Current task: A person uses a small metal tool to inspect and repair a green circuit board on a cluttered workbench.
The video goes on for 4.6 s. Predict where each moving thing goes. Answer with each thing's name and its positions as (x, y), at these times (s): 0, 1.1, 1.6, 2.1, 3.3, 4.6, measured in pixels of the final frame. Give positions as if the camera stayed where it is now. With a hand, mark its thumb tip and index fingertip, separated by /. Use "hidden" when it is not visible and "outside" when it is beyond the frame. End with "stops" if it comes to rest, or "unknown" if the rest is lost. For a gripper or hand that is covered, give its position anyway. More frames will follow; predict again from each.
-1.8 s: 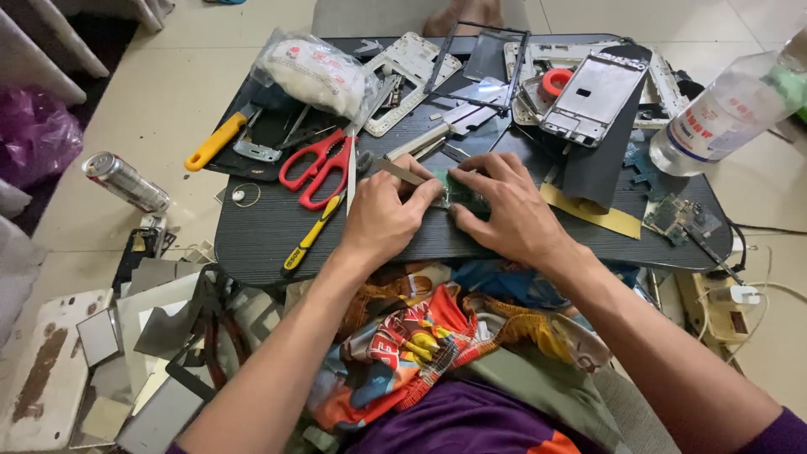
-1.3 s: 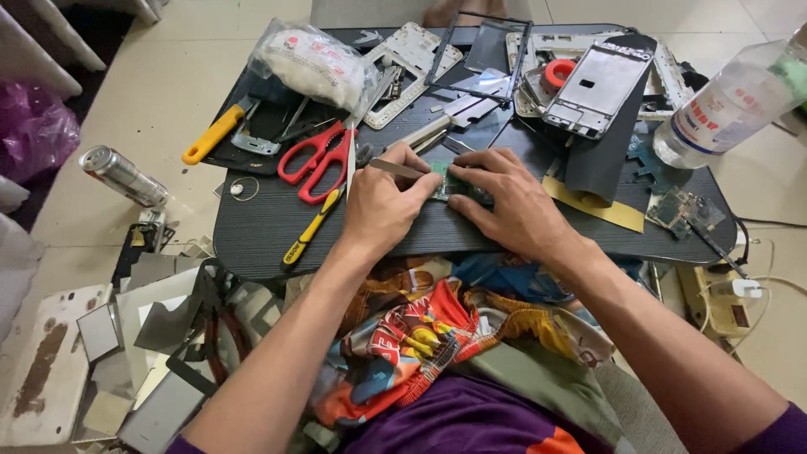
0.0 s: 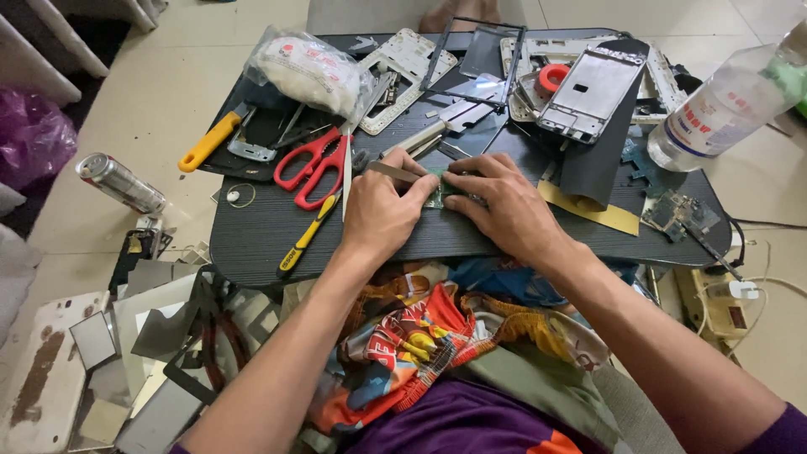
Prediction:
right hand: (449, 203)/(441, 178) (448, 205)/(445, 175) (446, 210)/(467, 177) (447, 209)/(468, 180) stops

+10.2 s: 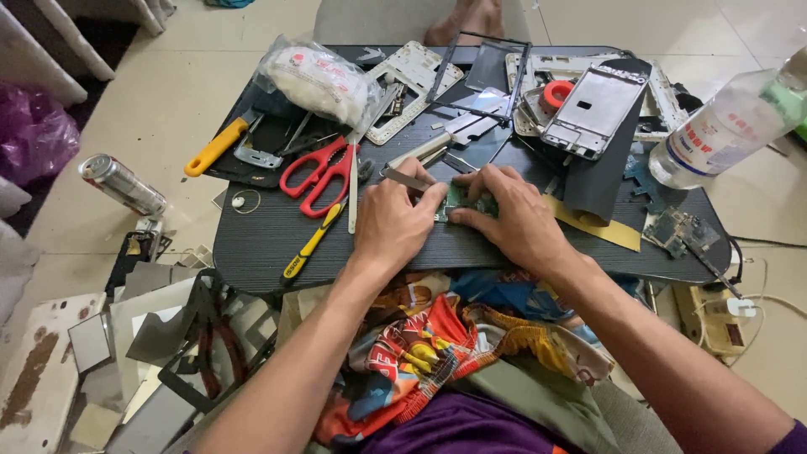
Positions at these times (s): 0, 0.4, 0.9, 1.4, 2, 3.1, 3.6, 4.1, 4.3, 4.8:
metal tweezers: (414, 182) (413, 176) (407, 178) (398, 176) (407, 177) (409, 179) (408, 176) (398, 168) (397, 171) (404, 172)
left hand: (440, 182)/(434, 189) (437, 178)/(434, 185) (435, 183)/(430, 187) (434, 181)/(422, 181) (438, 187)/(428, 187) (440, 184)/(430, 185) (437, 182)/(428, 184) (427, 170)/(420, 177) (431, 173)/(420, 177) (432, 178)/(423, 180)
right hand: (454, 217)/(475, 201) (454, 217)/(474, 200) (456, 216)/(473, 199) (459, 208)/(456, 174) (450, 215)/(453, 185) stops

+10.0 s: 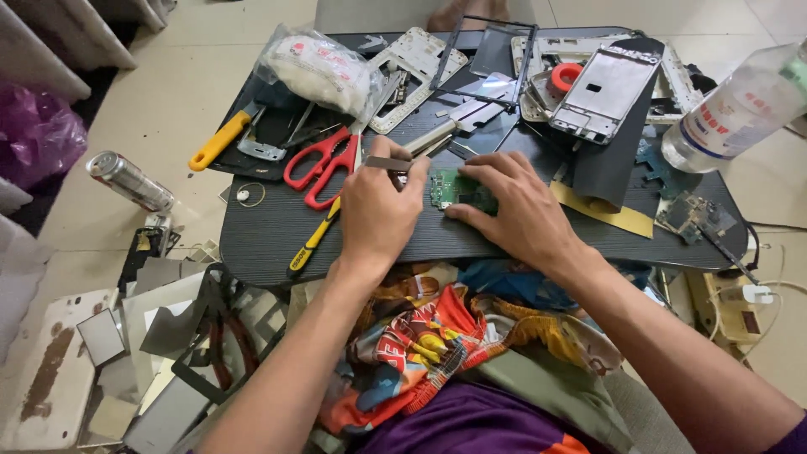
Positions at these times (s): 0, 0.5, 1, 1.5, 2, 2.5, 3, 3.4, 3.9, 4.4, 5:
metal tweezers: (395, 164) (391, 180) (401, 185) (404, 186) (399, 183) (397, 183) (402, 189) (414, 199) (396, 179) (397, 170) (407, 168)
left hand: (429, 162)/(411, 164) (431, 178)/(417, 178) (438, 187)/(426, 186) (440, 189)/(428, 188) (434, 187)/(423, 186) (435, 187)/(423, 185) (438, 196)/(425, 190) (441, 200)/(430, 194) (435, 181)/(416, 175) (441, 179)/(422, 174) (442, 185)/(429, 178)
right hand: (450, 210)/(458, 170) (451, 214)/(453, 187) (447, 216)/(456, 186) (448, 216)/(455, 187) (448, 219)/(454, 187) (446, 216)/(454, 185) (447, 213)/(454, 185) (447, 213)/(455, 185) (448, 210)/(475, 165) (450, 219)/(462, 177) (446, 216)/(474, 177)

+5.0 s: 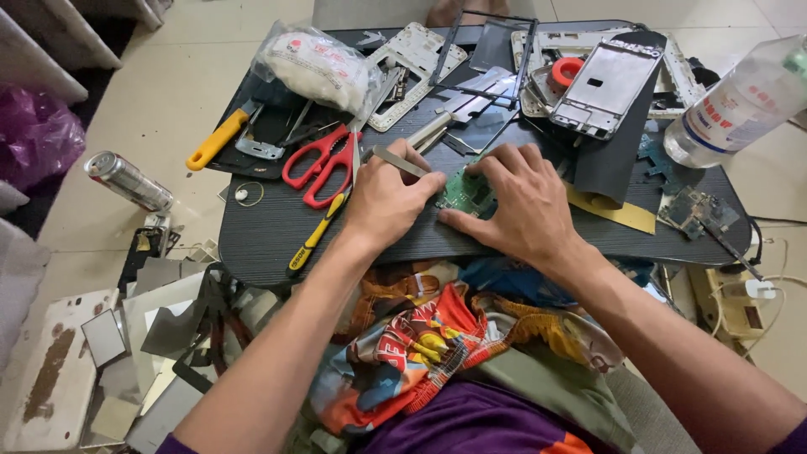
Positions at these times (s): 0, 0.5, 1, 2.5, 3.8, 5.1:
green circuit board: (468, 193) (468, 192) (468, 176) stops
right hand: (445, 212)/(473, 173) (455, 195)/(473, 173) (472, 191)/(477, 149) (460, 194)/(464, 165) stops

